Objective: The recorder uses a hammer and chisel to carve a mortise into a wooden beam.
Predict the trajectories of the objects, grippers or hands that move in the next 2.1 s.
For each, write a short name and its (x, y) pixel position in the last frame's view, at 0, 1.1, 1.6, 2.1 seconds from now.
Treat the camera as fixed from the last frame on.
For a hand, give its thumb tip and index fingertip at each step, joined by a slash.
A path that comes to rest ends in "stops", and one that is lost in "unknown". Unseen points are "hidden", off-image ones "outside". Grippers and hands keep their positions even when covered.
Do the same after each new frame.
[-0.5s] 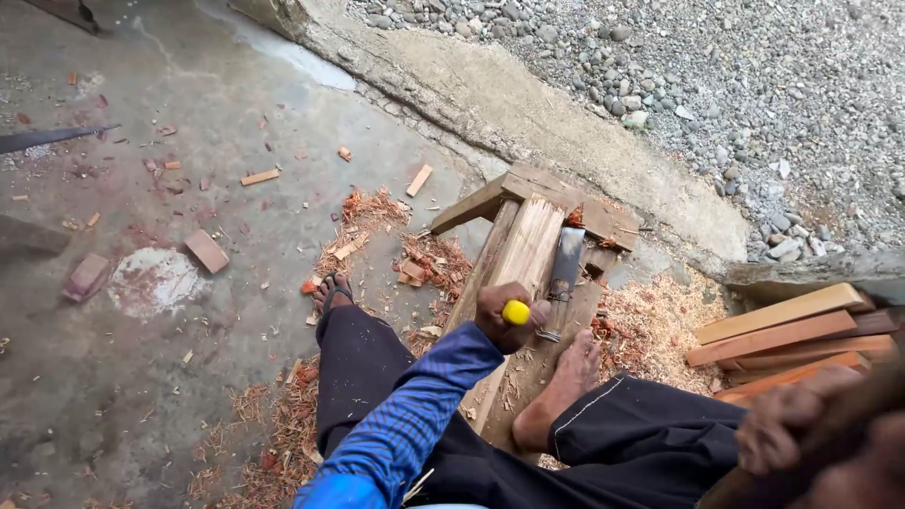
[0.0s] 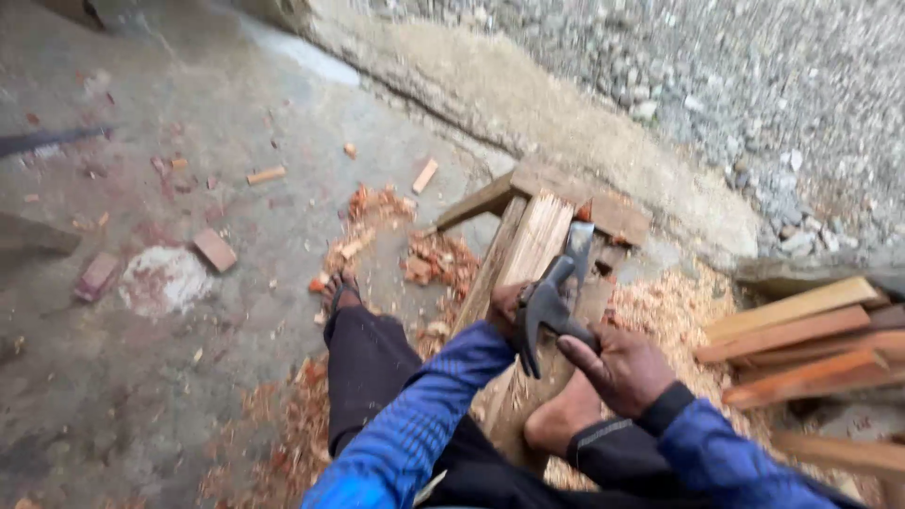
claw hammer: (554, 317) (659, 303) (630, 250) (565, 222)
left hand: (561, 304)/(539, 310) (568, 231)/(551, 238) (578, 218)/(561, 230) (563, 233)/(547, 228)
right hand: (576, 347)/(592, 350) (678, 320)/(645, 341) (643, 270)/(624, 281) (590, 224)/(591, 243)

